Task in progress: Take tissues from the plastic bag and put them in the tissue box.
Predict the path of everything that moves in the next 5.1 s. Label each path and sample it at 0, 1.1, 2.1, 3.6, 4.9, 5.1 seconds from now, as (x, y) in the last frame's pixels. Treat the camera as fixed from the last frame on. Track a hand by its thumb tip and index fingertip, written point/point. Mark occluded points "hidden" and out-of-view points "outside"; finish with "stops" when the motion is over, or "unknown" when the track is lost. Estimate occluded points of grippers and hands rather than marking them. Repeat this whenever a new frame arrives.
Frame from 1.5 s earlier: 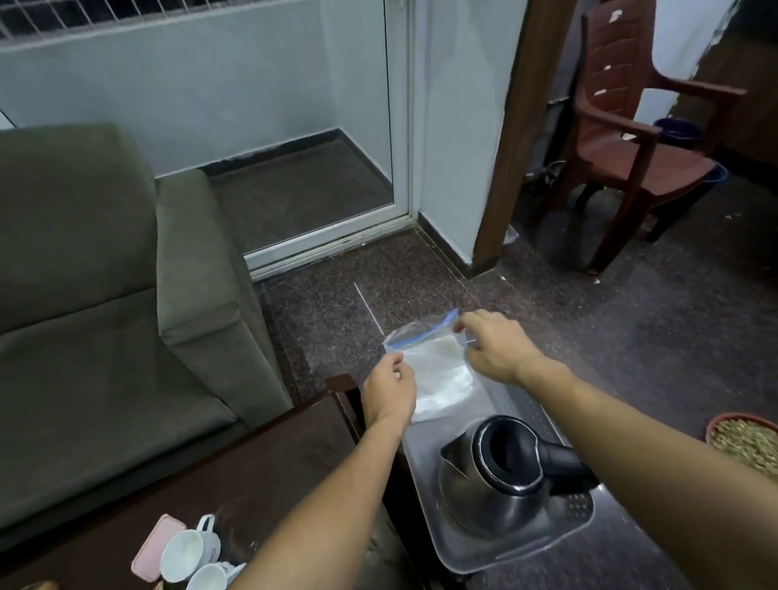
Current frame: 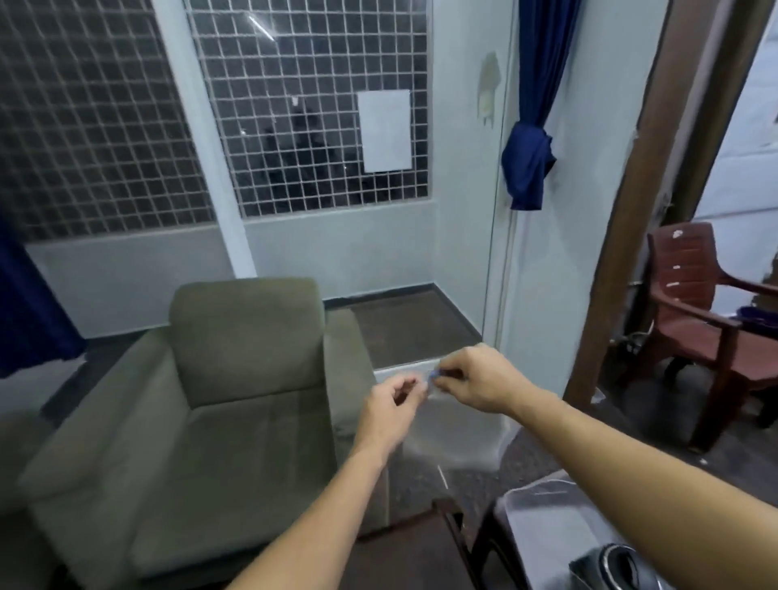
clear zip bag with blue seal: (456, 423) (106, 437) (149, 445) (135, 510) (118, 435) (166, 445)
stack of white tissues: (456, 432) (92, 452) (143, 475) (112, 536) (71, 440) (134, 448)
left hand: (423, 388)/(428, 384) (18, 372)/(21, 381) (128, 375)/(132, 410) (92, 431)/(68, 470) (26, 380)/(75, 406) (113, 401)/(124, 410)
right hand: (436, 380)/(446, 386) (194, 345)/(195, 348) (124, 413)/(145, 410) (170, 437)/(166, 432) (86, 419)/(138, 399) (135, 430)/(186, 414)

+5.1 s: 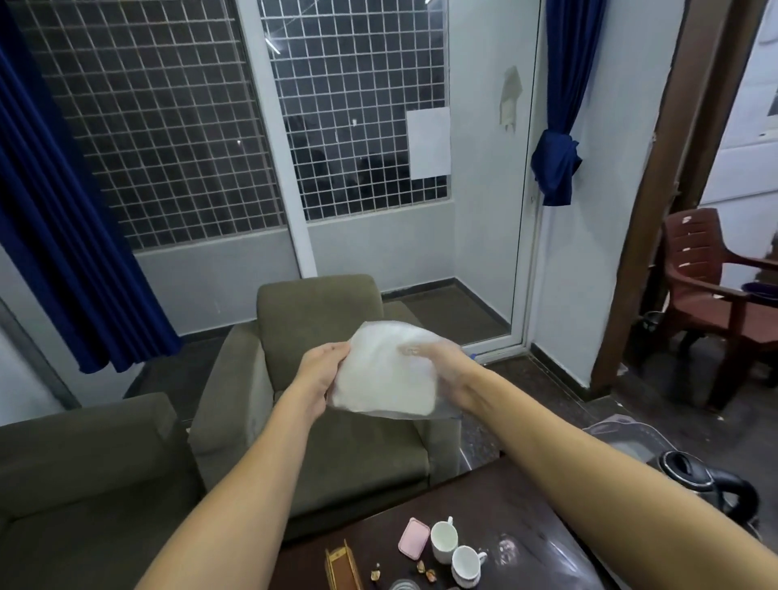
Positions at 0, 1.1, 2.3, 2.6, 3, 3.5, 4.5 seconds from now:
clear zip bag with blue seal: (389, 372) (490, 482) (507, 521) stops
stack of white tissues: (384, 370) (549, 399) (355, 360) (303, 349) (287, 361) (281, 377) (319, 499)
left hand: (350, 346)/(357, 352) (467, 459)/(474, 461) (330, 356)/(332, 358) (276, 344)/(278, 344) (250, 365)/(259, 371) (229, 382)/(241, 374) (308, 479)/(302, 470)
right hand: (397, 354)/(401, 351) (566, 401)/(563, 396) (382, 363)/(378, 362) (342, 367)/(339, 367) (331, 353)/(324, 357) (325, 363)/(308, 361) (334, 520)/(338, 526)

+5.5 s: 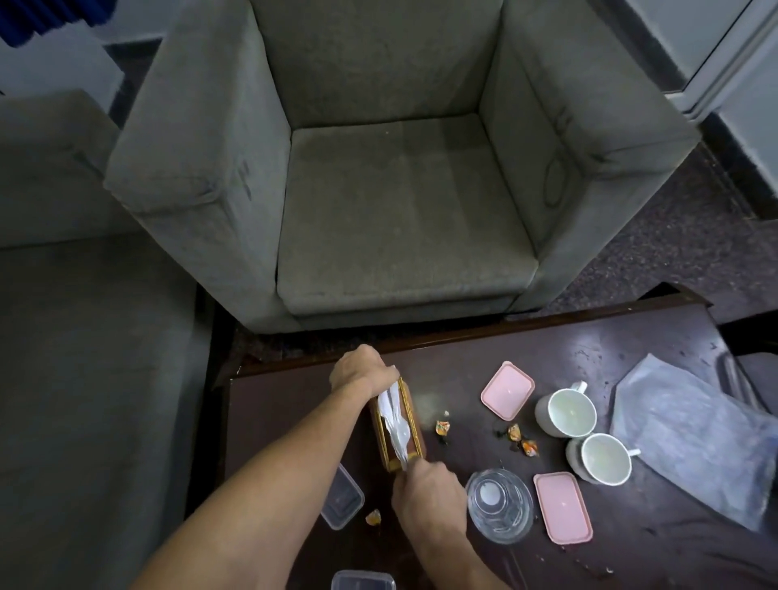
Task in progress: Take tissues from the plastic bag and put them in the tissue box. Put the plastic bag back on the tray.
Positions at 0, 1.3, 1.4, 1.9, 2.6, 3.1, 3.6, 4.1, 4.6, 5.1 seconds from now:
clear zip bag with blue seal: (699, 435) (699, 435) (699, 435) (699, 435) (699, 435) (667, 418) (709, 423) outside hidden hidden
left hand: (394, 368)/(386, 374) (631, 414)/(629, 406) (693, 421)/(678, 408) outside outside outside outside outside unknown
right hand: (406, 470)/(410, 476) (763, 453)/(724, 442) outside outside outside outside outside outside unknown

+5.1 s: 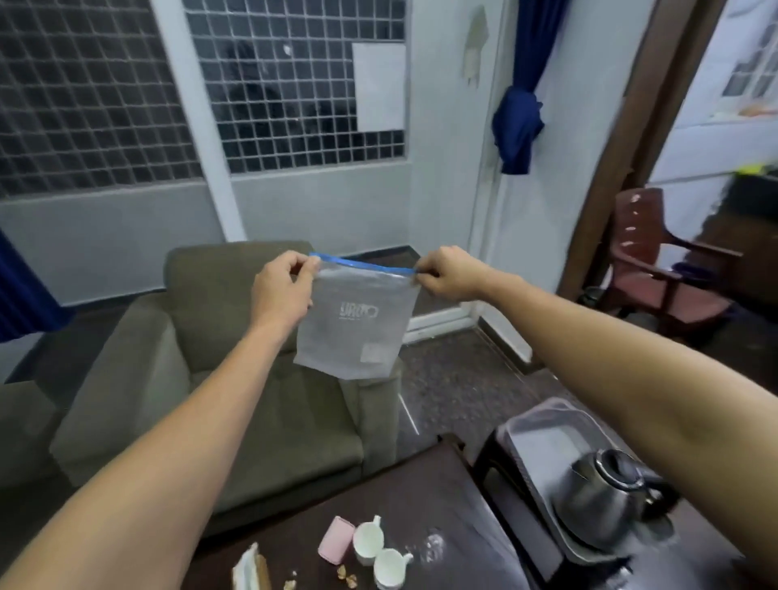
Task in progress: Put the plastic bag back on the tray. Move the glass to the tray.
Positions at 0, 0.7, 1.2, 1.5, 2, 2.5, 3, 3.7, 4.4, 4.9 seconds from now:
clear zip bag with blue seal: (355, 319) (550, 408) (544, 408) (538, 404) stops
white cup: (368, 540) (368, 540) (368, 540) (368, 540) (368, 540) (368, 540) (368, 540) (371, 538) (387, 532) (443, 465)
white cup: (390, 568) (390, 568) (390, 568) (390, 568) (390, 568) (390, 568) (390, 568) (382, 571) (401, 571) (497, 424)
left hand: (314, 258)/(315, 274) (520, 384)/(522, 393) (514, 387)/(518, 392) (507, 383)/(512, 389) (511, 387)/(502, 386) (459, 397)/(449, 396) (365, 448)/(360, 444) (377, 545)/(362, 520) (403, 531)/(385, 527) (461, 469)/(441, 456)
right hand: (428, 279)/(426, 290) (586, 378)/(583, 384) (572, 380)/(568, 379) (556, 405)/(556, 407) (552, 441)/(544, 439) (558, 440)/(550, 436) (441, 444)/(440, 443) (377, 567)/(383, 550) (406, 561)/(406, 548) (497, 425)/(507, 417)

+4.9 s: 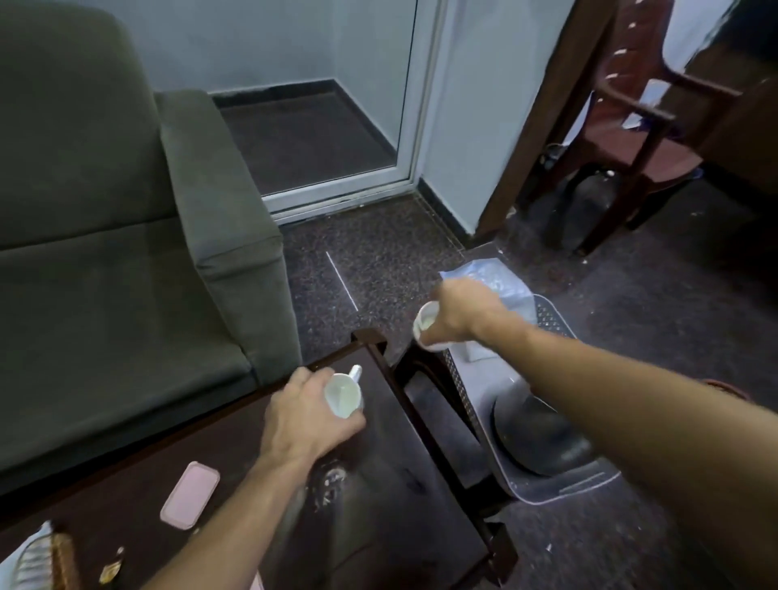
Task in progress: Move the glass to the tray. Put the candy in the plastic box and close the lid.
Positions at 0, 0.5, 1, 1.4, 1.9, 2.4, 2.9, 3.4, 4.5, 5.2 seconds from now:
white cup: (342, 395) (468, 348) (486, 347) (500, 352) (515, 358) (523, 362) (529, 361) hidden hidden hidden
white cup: (429, 326) (519, 322) (509, 326) (514, 328) (514, 336) stops
bunch of orange wrapped candies: (198, 546) (198, 546) (198, 546) (198, 546) (198, 546) (198, 546) (198, 546) (198, 546) (198, 546) (237, 517)
left hand: (365, 406)/(337, 384) (485, 364)/(464, 333) (497, 358)/(481, 332) (512, 364)/(493, 344) (528, 369)/(520, 341) (520, 359)/(522, 339) (524, 354)/(523, 344) (340, 322)/(344, 320) (82, 563)/(95, 545) outside/(32, 587)
right hand: (428, 336)/(445, 321) (519, 336)/(518, 306) (514, 333)/(511, 312) (521, 331)/(523, 310) (543, 357)/(537, 356) (557, 366)/(556, 370) (562, 364)/(557, 365) (375, 297)/(380, 305) (188, 543)/(184, 540) (193, 548)/(184, 537)

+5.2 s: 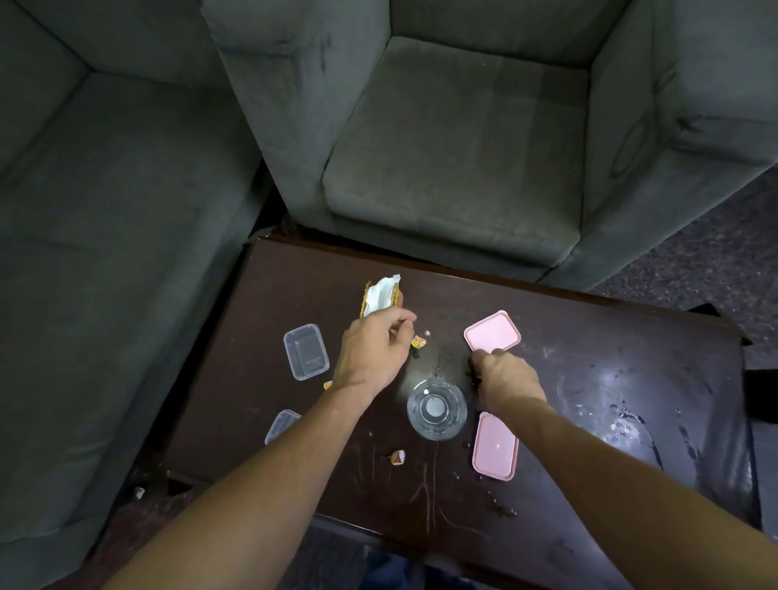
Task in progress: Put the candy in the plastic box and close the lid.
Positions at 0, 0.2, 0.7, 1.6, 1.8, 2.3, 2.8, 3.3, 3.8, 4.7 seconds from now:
small clear plastic box: (306, 352) (306, 352) (305, 352) (315, 348) (316, 345) (317, 345) (326, 358) (356, 414) (529, 520) (569, 499)
bunch of orange wrapped candies: (481, 377) (480, 376) (372, 304) (375, 356) stops
orange wrapped candy: (327, 386) (327, 386) (327, 386) (355, 386) (361, 386) (363, 370) (365, 358) stops
left hand: (407, 323)/(415, 318) (356, 324)/(365, 322) (271, 345)/(276, 340) (291, 357)/(295, 353) (293, 351)/(296, 350) (303, 354)/(304, 354) (311, 363)/(314, 361) (342, 426)/(337, 428) (516, 526)/(505, 516) (530, 473)/(492, 443)
right hand: (489, 381)/(479, 365) (482, 386)/(477, 375) (330, 313)/(327, 315) (327, 386)/(336, 381) (323, 386)/(338, 382) (311, 338)/(319, 342) (346, 392)/(350, 402) (373, 441)/(383, 451) (559, 554)/(556, 570) (610, 540)/(597, 566)

